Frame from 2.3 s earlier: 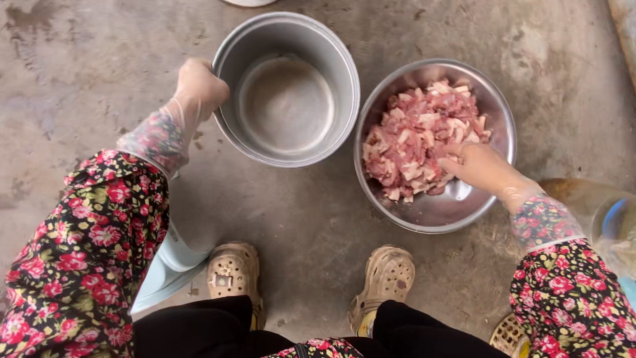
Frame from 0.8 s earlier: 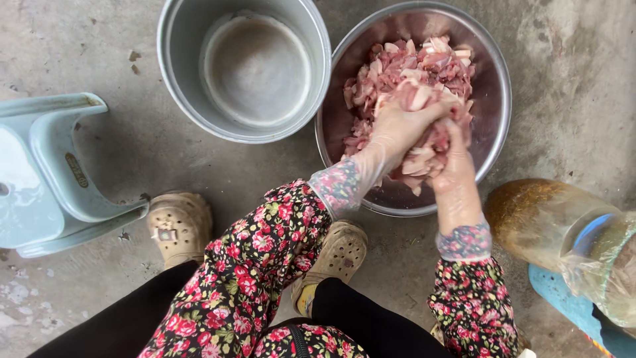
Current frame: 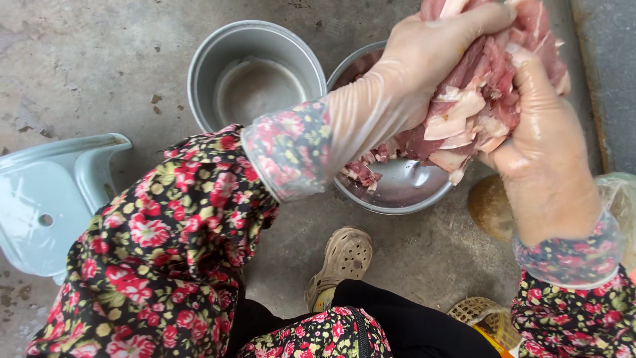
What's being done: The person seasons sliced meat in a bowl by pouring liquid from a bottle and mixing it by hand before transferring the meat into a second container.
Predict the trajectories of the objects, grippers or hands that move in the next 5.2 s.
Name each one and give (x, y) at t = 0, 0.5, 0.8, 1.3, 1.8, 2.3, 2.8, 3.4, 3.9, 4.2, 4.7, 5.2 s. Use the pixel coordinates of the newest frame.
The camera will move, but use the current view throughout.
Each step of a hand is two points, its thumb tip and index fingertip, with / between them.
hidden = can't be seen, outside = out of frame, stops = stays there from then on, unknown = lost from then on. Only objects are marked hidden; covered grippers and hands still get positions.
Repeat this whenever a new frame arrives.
handful of sliced raw meat: (479, 85) (278, 91) (275, 87) (275, 87) (275, 87) (275, 87) (275, 87) (275, 87) (275, 87) (275, 87) (275, 87) hidden
handful of sliced raw meat: hidden hidden hidden hidden hidden hidden hidden (379, 156) (405, 151) (464, 137) (314, 62) (254, 86)
thin strip of raw meat: hidden (313, 46) (306, 38) (297, 46) (288, 55) hidden hidden hidden hidden hidden hidden hidden
left hand: (504, 13)/(490, 29) (279, 42)/(272, 46) (258, 80)/(264, 76) (324, 31)/(305, 18) (315, 31)/(321, 26) (306, 124)/(306, 117) (355, 149)/(325, 141) (375, 136)/(375, 139) (403, 147)/(405, 143) (460, 145)/(451, 128) (286, 76)/(293, 73) (277, 82)/(262, 63)
right hand: (514, 43)/(507, 18) (293, 64)/(294, 65) (330, 62)/(328, 65) (374, 127)/(395, 92) (374, 139)/(380, 121) (399, 107)/(412, 100) (340, 136)/(348, 125) (406, 150)/(398, 142) (433, 155)/(425, 151) (491, 142)/(488, 125) (343, 57)/(331, 45) (403, 70)/(401, 78)

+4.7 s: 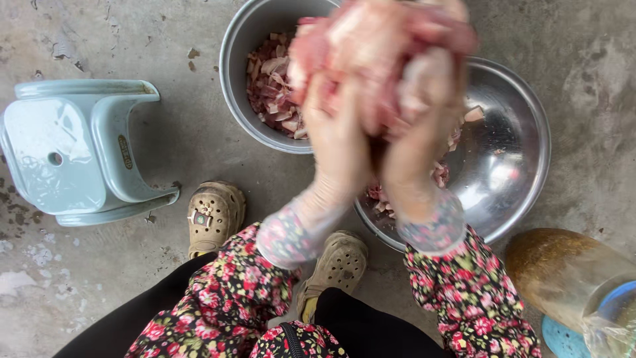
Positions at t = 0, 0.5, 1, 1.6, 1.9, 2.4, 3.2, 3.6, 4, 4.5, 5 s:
large stainless steel bowl: (457, 156) (457, 156) (457, 156) (457, 156) (457, 156) (457, 156) (457, 156) (444, 154) (446, 156) (452, 91) (328, 40)
handful of sliced raw meat: (380, 62) (305, 74) (305, 74) (305, 74) (305, 74) (305, 74) hidden hidden hidden hidden hidden
handful of sliced raw meat: hidden hidden (412, 165) (429, 166) (473, 172) (369, 83) (284, 69) (284, 69) (284, 69) hidden hidden
small heap of sliced raw meat: hidden hidden hidden hidden (414, 134) (397, 155) (377, 182) (392, 180) (394, 182) (381, 135) (268, 105)
left hand: (352, 79)/(358, 75) (332, 75)/(318, 52) (379, 184)/(420, 125) (420, 201)/(446, 139) (450, 206)/(476, 130) (333, 144)/(336, 21) (382, 136)/(387, 121) (352, 175)/(332, 168) (363, 182)/(362, 180) (298, 119)/(306, 104) (199, 110)/(209, 93)
right hand: (428, 70)/(412, 51) (473, 77)/(469, 84) (423, 220)/(452, 166) (430, 187)/(442, 164) (464, 188)/(487, 154) (350, 121)/(369, 74) (384, 171)/(386, 156) (443, 159)/(448, 165) (415, 161)/(423, 149) (414, 133)/(424, 93) (243, 110)/(258, 73)

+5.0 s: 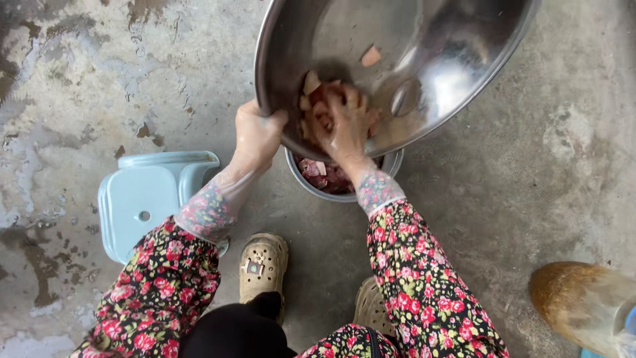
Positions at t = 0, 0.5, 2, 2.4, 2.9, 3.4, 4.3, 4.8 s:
large stainless steel bowl: (393, 55) (356, 33) (367, 31) (320, 35) (297, 38) (214, 33) (181, 49) (180, 31)
small heap of sliced raw meat: (333, 111) (311, 97) hidden hidden hidden hidden hidden hidden
left hand: (285, 113)/(293, 100) (267, 112)/(269, 106) (277, 92)/(277, 89) (256, 88)/(256, 86) (256, 94)/(254, 89) (222, 85)/(222, 80) (210, 110)/(216, 108) (250, 100)/(254, 97)
right hand: (309, 118)/(325, 88) (316, 111)/(337, 83) (283, 121)/(286, 89) (363, 108)/(373, 91) (380, 96)/(368, 94) (282, 142)/(293, 135) (336, 118)/(338, 114) (330, 113)/(336, 104)

